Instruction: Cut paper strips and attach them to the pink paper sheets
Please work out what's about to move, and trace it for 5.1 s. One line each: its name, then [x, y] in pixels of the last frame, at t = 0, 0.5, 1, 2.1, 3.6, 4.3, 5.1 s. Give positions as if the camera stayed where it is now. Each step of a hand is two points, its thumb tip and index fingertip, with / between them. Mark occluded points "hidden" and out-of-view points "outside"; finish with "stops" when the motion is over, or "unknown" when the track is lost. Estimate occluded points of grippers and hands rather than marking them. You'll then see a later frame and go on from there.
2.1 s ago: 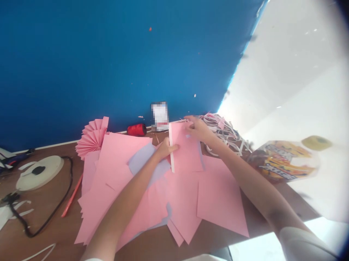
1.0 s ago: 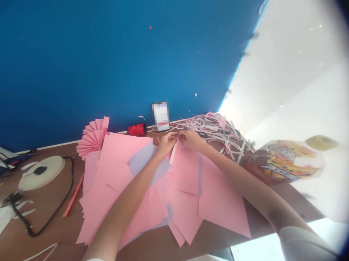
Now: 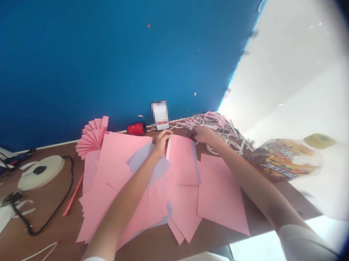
pink paper sheet with white taped edge: [182, 159] [181, 147] [196, 143] [202, 146] stops
small lavender paper scrap: [190, 133] [193, 132] [196, 131] [179, 143] hidden hidden hidden
left hand: [170, 137]/[171, 134] [165, 132]/[165, 129] [172, 136]/[172, 134] [174, 142]/[177, 143] [168, 144]/[170, 141] stops
right hand: [198, 137]/[194, 134] [191, 126]/[190, 128] [196, 122]/[192, 121] [182, 136]/[178, 133] [177, 150]/[168, 143] stops

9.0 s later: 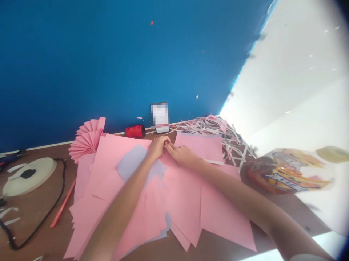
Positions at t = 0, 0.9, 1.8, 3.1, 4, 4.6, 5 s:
pink paper sheet with white taped edge: [199, 147] [199, 147] [200, 147] [200, 147] [200, 141] [195, 137] [184, 144]
left hand: [165, 146]/[170, 145] [171, 148]/[171, 145] [173, 152]/[174, 146] [172, 149]/[174, 150] [174, 144]/[177, 138] [170, 137]/[171, 134] [165, 135]/[167, 133]
right hand: [178, 157]/[167, 146] [181, 159]/[172, 148] [182, 158]/[172, 145] [179, 149]/[177, 148] [179, 146]/[174, 142] [186, 138]/[180, 133] [192, 126]/[189, 124]

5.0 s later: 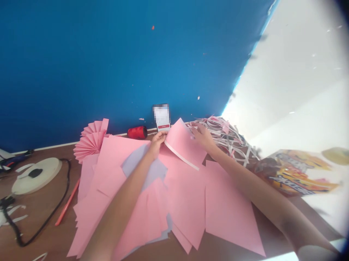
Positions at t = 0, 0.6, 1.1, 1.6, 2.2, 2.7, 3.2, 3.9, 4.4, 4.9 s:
pink paper sheet with white taped edge: [186, 145] [186, 149] [185, 149] [182, 145] [177, 147] [179, 148] [179, 148] [172, 175] [177, 170] [180, 157]
small lavender paper scrap: hidden hidden hidden hidden hidden hidden hidden hidden [194, 149] [191, 141]
left hand: [167, 136]/[169, 134] [168, 135]/[168, 133] [171, 140]/[171, 132] [171, 139]/[171, 138] [163, 137]/[164, 137] [166, 138]/[168, 136] [168, 139]/[169, 138] [174, 147]/[179, 141] [179, 145]/[180, 144] [168, 133]/[170, 137]
right hand: [194, 127]/[191, 125] [203, 127]/[199, 124] [196, 133]/[194, 129] [192, 135]/[189, 132] [196, 129]/[194, 132] [204, 129]/[202, 124] unknown

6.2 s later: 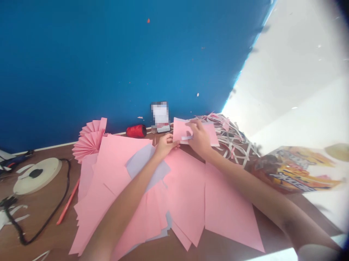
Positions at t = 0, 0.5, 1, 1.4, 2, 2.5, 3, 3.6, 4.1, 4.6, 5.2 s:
pink paper sheet with white taped edge: [195, 133] [193, 130] [189, 127] [191, 127] stops
small lavender paper scrap: [186, 138] [181, 149] stops
right hand: [192, 133]/[186, 125] [185, 146]/[177, 138] [186, 147]/[178, 138] [183, 146]/[176, 141] [184, 146]/[177, 142] [184, 147]/[177, 141] [184, 147]/[176, 139] stops

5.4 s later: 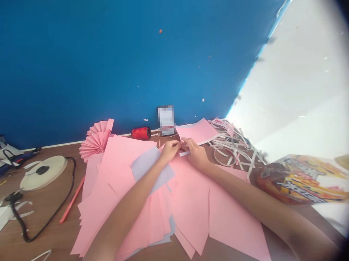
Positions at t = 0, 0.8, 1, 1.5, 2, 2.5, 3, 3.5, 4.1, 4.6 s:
right hand: [190, 148]/[182, 140] [188, 149]/[182, 141] [189, 148]/[183, 142] [188, 148]/[182, 142] [189, 152]/[182, 142] [187, 150]/[181, 141] [190, 151]/[181, 141] [191, 151]/[183, 143] [192, 149]/[185, 143] [188, 144]/[189, 148]

